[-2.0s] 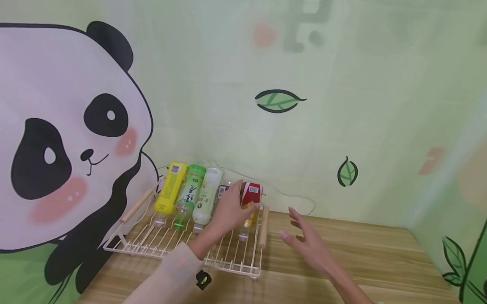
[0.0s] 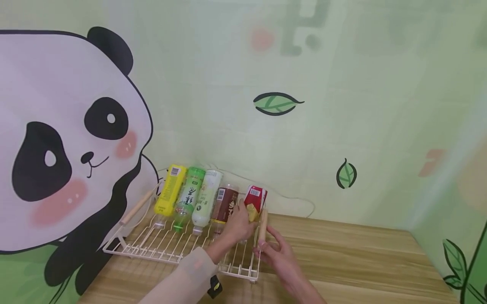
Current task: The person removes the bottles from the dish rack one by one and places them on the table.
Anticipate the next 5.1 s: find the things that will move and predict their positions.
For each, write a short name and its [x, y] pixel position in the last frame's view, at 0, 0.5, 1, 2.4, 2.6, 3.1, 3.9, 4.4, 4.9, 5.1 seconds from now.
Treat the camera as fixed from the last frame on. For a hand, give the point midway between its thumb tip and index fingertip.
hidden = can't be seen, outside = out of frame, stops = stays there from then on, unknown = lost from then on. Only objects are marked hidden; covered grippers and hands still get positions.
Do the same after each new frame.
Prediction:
red and gold labeled bottle: [253, 209] [252, 209] [254, 206] [276, 220] [275, 222] [278, 225] [292, 219] [325, 211] [366, 212] [381, 210]
left hand: [246, 205] [246, 206] [248, 201] [269, 213] [268, 215] [273, 218] [257, 206] [230, 194] [224, 193] [225, 195]
right hand: [259, 227] [259, 227] [265, 225] [276, 215] [275, 217] [278, 220] [294, 214] [322, 210] [356, 210] [369, 208]

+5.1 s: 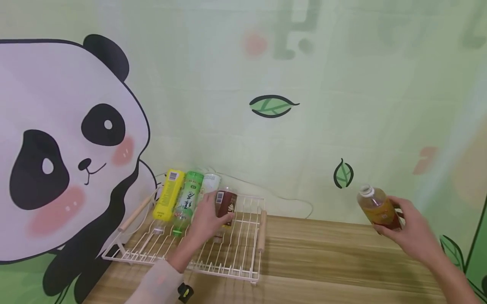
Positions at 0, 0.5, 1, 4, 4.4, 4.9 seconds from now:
red and gold labeled bottle: [379, 209] [409, 219] [418, 239] [416, 246] [421, 245] [421, 245]
dark brown labeled bottle: [224, 210] [224, 209] [227, 208] [230, 204] [241, 206] [262, 211]
left hand: [224, 198] [224, 200] [226, 201] [232, 204] [240, 205] [259, 210]
right hand: [366, 207] [395, 212] [404, 231] [410, 222] [365, 211] [307, 206]

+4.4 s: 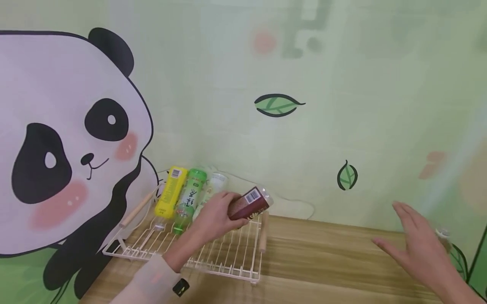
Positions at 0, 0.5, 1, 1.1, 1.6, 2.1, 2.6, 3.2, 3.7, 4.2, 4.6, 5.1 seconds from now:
dark brown labeled bottle: [245, 206] [266, 212] [274, 214] [275, 214] [273, 215] [272, 214] [274, 213] [280, 214] [305, 212] [344, 211] [367, 218] [388, 230]
left hand: [243, 205] [261, 210] [269, 210] [269, 211] [269, 210] [269, 209] [269, 208] [253, 200] [236, 193] [215, 191] [208, 191] [209, 192]
right hand: [369, 214] [311, 207] [285, 207] [282, 208] [273, 211] [272, 210] [274, 209] [282, 210] [303, 209] [334, 209] [354, 214] [373, 224]

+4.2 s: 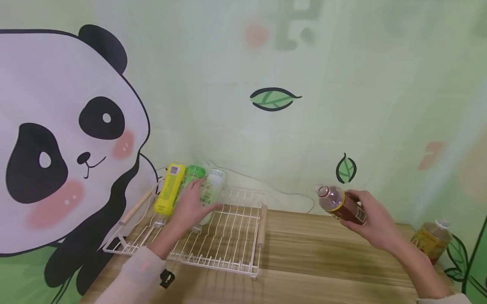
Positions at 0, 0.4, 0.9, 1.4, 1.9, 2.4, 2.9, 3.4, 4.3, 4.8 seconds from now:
dark brown labeled bottle: [342, 205] [365, 211] [387, 223] [390, 234] [393, 239] stops
pale green and white bottle: [211, 194] [211, 194] [211, 196] [213, 194] [212, 195] [212, 194] [213, 195] [214, 196] [222, 192] [242, 201]
left hand: [213, 187] [207, 187] [208, 189] [211, 194] [209, 195] [209, 196] [210, 197] [210, 198] [221, 193] [236, 200]
right hand: [332, 203] [353, 208] [372, 217] [376, 226] [380, 229] [382, 231] [382, 233] [380, 235] [381, 249] [357, 231]

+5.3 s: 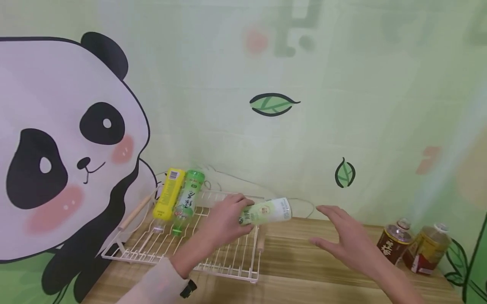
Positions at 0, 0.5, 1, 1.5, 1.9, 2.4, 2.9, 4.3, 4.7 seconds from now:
pale green and white bottle: [263, 212] [272, 223] [273, 225] [273, 225] [272, 224] [272, 224] [274, 229] [338, 217] [352, 226]
left hand: [250, 211] [263, 218] [267, 221] [266, 220] [266, 220] [266, 220] [268, 223] [193, 192] [190, 198]
right hand: [305, 217] [273, 217] [274, 221] [275, 221] [275, 220] [274, 221] [277, 225] [327, 217] [337, 223]

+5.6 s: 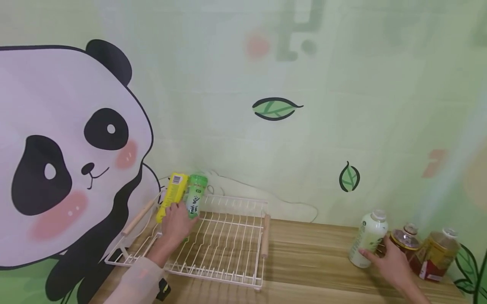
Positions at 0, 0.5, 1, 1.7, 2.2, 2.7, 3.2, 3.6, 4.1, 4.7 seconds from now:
bright green tea bottle: [193, 201] [194, 200] [195, 200] [195, 201] [200, 201] [207, 200] [220, 200] [240, 204] [269, 219] [276, 232]
left hand: [193, 208] [193, 209] [194, 209] [196, 206] [199, 204] [208, 205] [217, 204] [233, 208] [255, 217] [269, 225]
right hand: [355, 230] [356, 230] [356, 231] [356, 231] [355, 233] [357, 242] [363, 228] [335, 217] [293, 214] [276, 225]

